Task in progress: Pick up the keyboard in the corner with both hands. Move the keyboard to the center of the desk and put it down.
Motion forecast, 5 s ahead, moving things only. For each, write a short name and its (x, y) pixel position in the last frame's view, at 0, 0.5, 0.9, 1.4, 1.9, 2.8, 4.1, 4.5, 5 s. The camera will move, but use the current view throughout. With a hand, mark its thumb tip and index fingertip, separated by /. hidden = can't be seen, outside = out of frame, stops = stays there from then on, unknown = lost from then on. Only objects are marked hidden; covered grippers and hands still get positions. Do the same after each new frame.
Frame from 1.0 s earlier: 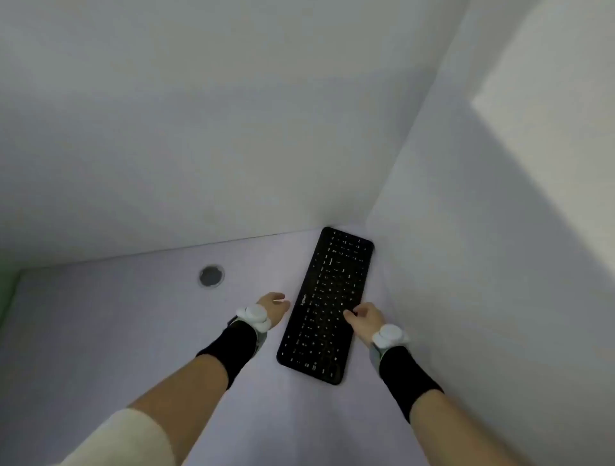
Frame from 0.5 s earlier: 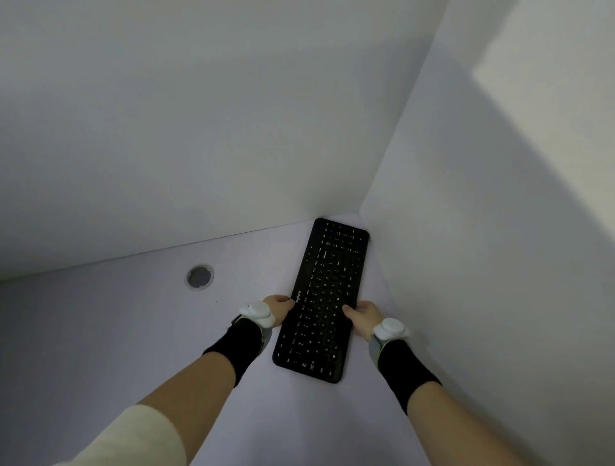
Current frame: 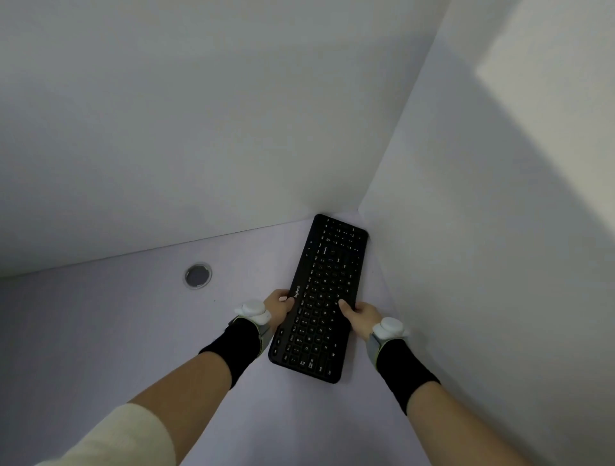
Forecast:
black Logitech keyboard: (319, 298) (300, 301) (261, 353) (214, 424) (171, 461) (198, 455) outside outside outside
left hand: (292, 301)/(291, 296) (270, 302)/(272, 296) (224, 339)/(233, 331) (161, 412)/(175, 398) (101, 453)/(124, 430) outside/(80, 453) outside outside outside
right hand: (338, 302)/(342, 311) (325, 286)/(340, 291) (313, 290)/(355, 266) (290, 315)/(295, 332) (262, 349)/(254, 363) (300, 389)/(302, 390) (284, 423)/(291, 428) (289, 426)/(294, 430) (286, 433)/(299, 429)

